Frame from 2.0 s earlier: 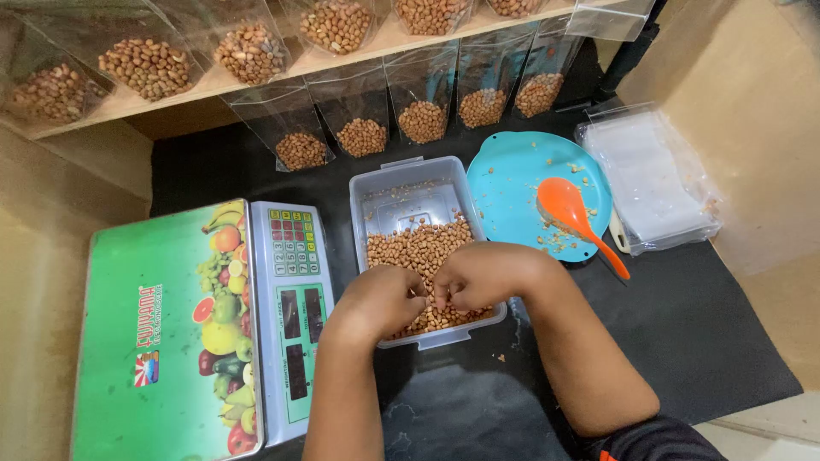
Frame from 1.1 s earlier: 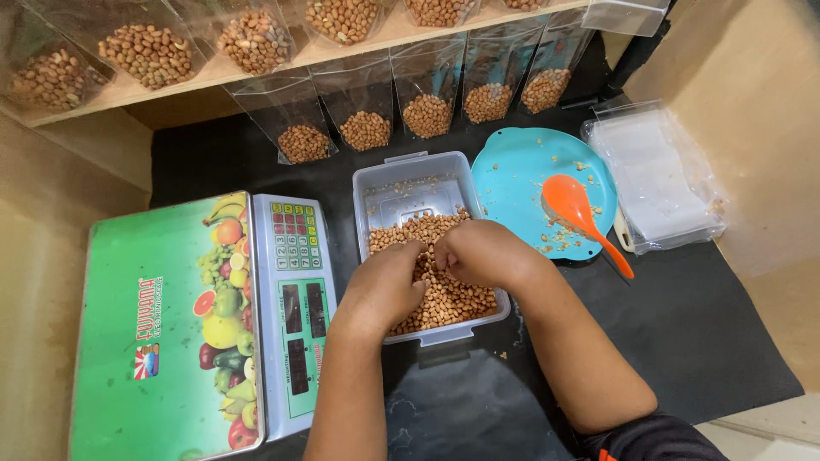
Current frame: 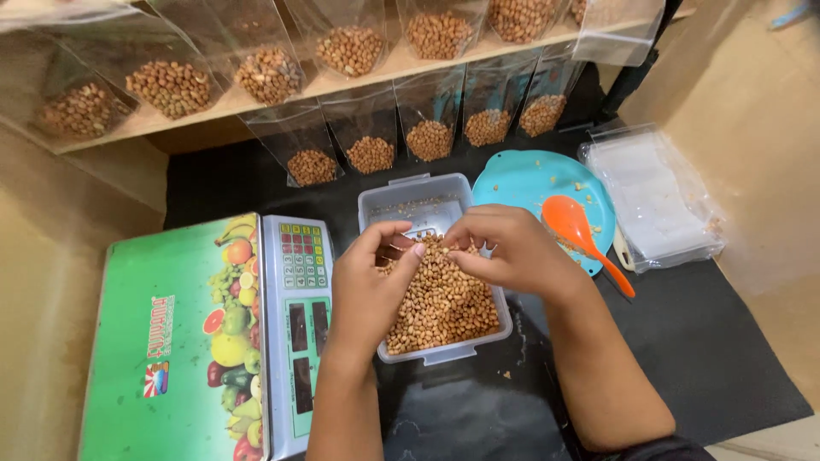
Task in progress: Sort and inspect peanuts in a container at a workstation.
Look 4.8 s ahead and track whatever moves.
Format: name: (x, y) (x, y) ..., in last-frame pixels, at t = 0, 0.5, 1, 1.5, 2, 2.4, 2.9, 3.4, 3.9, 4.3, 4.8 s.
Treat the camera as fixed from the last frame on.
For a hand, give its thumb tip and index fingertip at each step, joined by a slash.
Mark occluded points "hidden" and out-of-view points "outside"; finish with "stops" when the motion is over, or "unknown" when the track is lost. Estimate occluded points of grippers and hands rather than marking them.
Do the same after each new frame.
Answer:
peanut: hidden (451, 255) (446, 249) stops
left hand: (420, 248)/(409, 227) (453, 267)/(433, 237) (443, 256)/(432, 238) (441, 253)/(434, 239) (436, 248)/(428, 234) (439, 247)/(430, 242) (436, 251)/(430, 251) (436, 250)/(432, 251) (432, 257)/(432, 253) (432, 256)/(432, 255) (440, 249)/(431, 248)

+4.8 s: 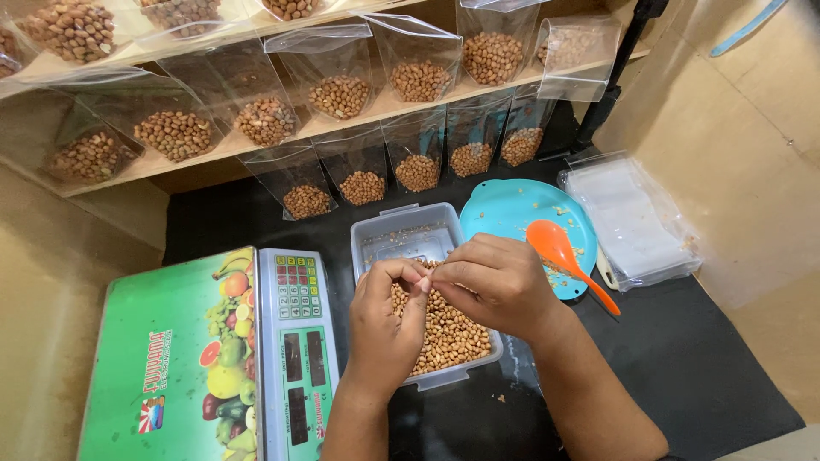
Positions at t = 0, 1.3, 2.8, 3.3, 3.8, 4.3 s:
left hand: (425, 280)/(416, 279) (430, 333)/(417, 319) (437, 338)/(419, 298) (428, 341)/(419, 318) (420, 342)/(419, 326) (411, 335)/(418, 326)
right hand: (436, 282)/(441, 275) (449, 338)/(440, 329) (442, 330)/(430, 308) (449, 331)/(439, 320) (454, 332)/(437, 328) (452, 327)/(440, 331)

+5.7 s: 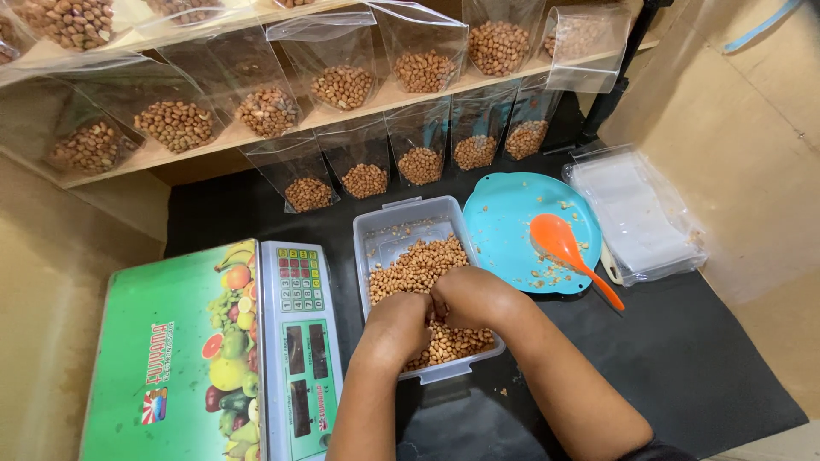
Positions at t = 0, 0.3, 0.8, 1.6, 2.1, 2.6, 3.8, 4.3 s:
left hand: (417, 329)/(422, 320) (415, 324)/(423, 318) (419, 291)/(416, 278) (411, 304)/(413, 295) (412, 280)/(400, 248) (428, 322)/(422, 308) (400, 332)/(409, 313) (395, 328)/(407, 310)
right hand: (455, 317)/(447, 314) (455, 314)/(447, 315) (453, 286)/(443, 280) (464, 300)/(456, 295) (447, 278)/(431, 254) (445, 318)/(436, 312) (452, 311)/(441, 311) (444, 317)/(437, 316)

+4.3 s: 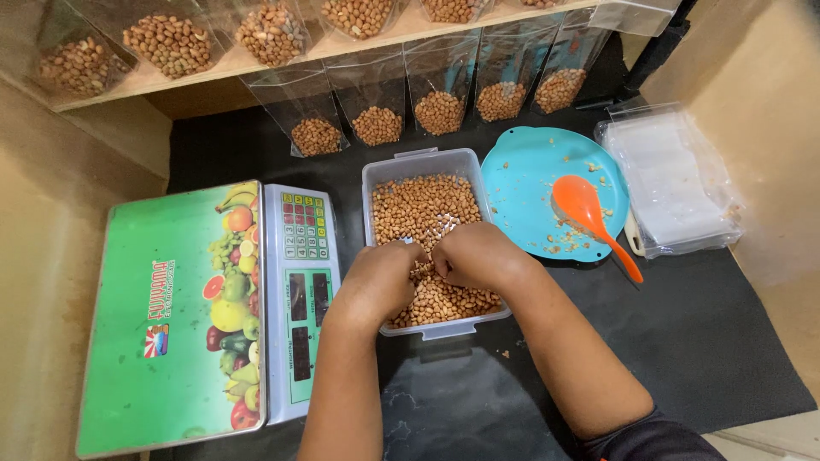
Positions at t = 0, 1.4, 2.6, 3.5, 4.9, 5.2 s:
peanut: hidden (461, 228) (451, 224) (451, 223) stops
left hand: (401, 282)/(415, 265) (453, 234)/(445, 220) (442, 225)/(436, 218) (449, 227)/(439, 216) (433, 222)/(414, 232) (431, 226)/(407, 247)
right hand: (452, 275)/(446, 273) (466, 241)/(470, 232) (456, 238)/(453, 223) (455, 236)/(453, 216) (454, 229)/(461, 211) (453, 229)/(457, 214)

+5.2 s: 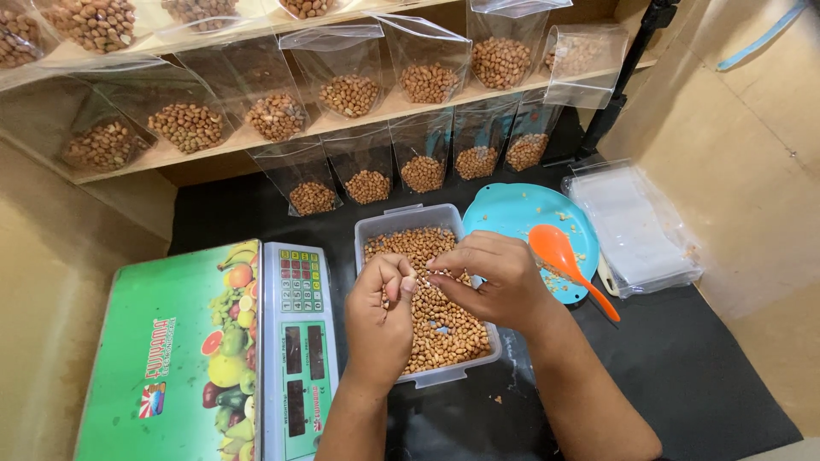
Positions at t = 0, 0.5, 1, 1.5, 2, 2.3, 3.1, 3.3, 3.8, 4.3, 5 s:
left hand: (414, 277)/(393, 298) (407, 282)/(391, 301) (421, 272)/(409, 277) (427, 273)/(414, 271) (425, 272)/(414, 269) (424, 270)/(415, 268) (425, 276)/(421, 273) (425, 276)/(420, 270) (426, 274)/(423, 258) (431, 274)/(426, 252) (432, 273)/(417, 238)
right hand: (433, 280)/(435, 266) (433, 281)/(437, 268) (434, 280)/(436, 265) (432, 276)/(436, 265) (431, 275)/(437, 264) (431, 273)/(437, 262) (434, 272)/(438, 265) (433, 270)/(435, 265) (435, 265)/(439, 263) (437, 260)/(441, 257) (440, 257)/(446, 253)

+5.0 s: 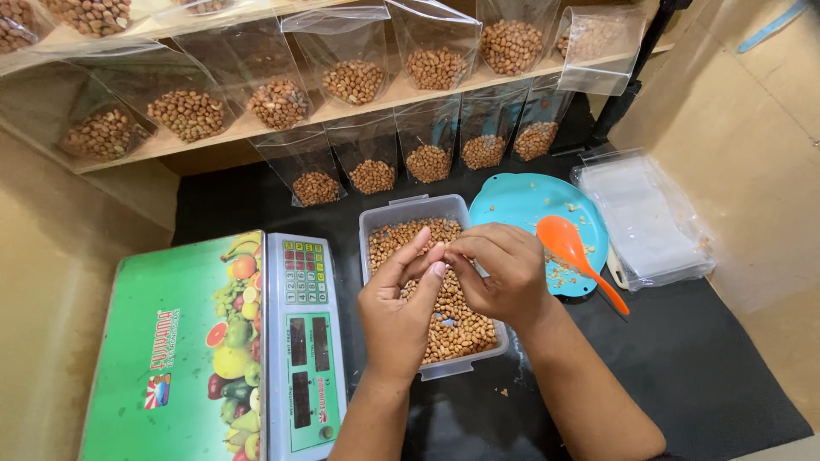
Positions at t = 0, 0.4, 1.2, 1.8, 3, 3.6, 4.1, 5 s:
peanut: (443, 252) (448, 255) (441, 262) (438, 264) (440, 278) (446, 280) (530, 278) hidden
left hand: (440, 267)/(425, 232) (442, 269)/(431, 233) (437, 273)/(426, 245) (431, 273)/(426, 250) (437, 280)/(425, 275) (445, 287)/(430, 270) (518, 278)/(486, 275) (580, 234)/(572, 211)
right hand: (449, 251)/(455, 247) (449, 251)/(458, 249) (440, 269)/(452, 259) (441, 272)/(450, 262) (447, 280)/(449, 270) (458, 285)/(459, 275) (542, 283)/(551, 274) (623, 223)/(607, 205)

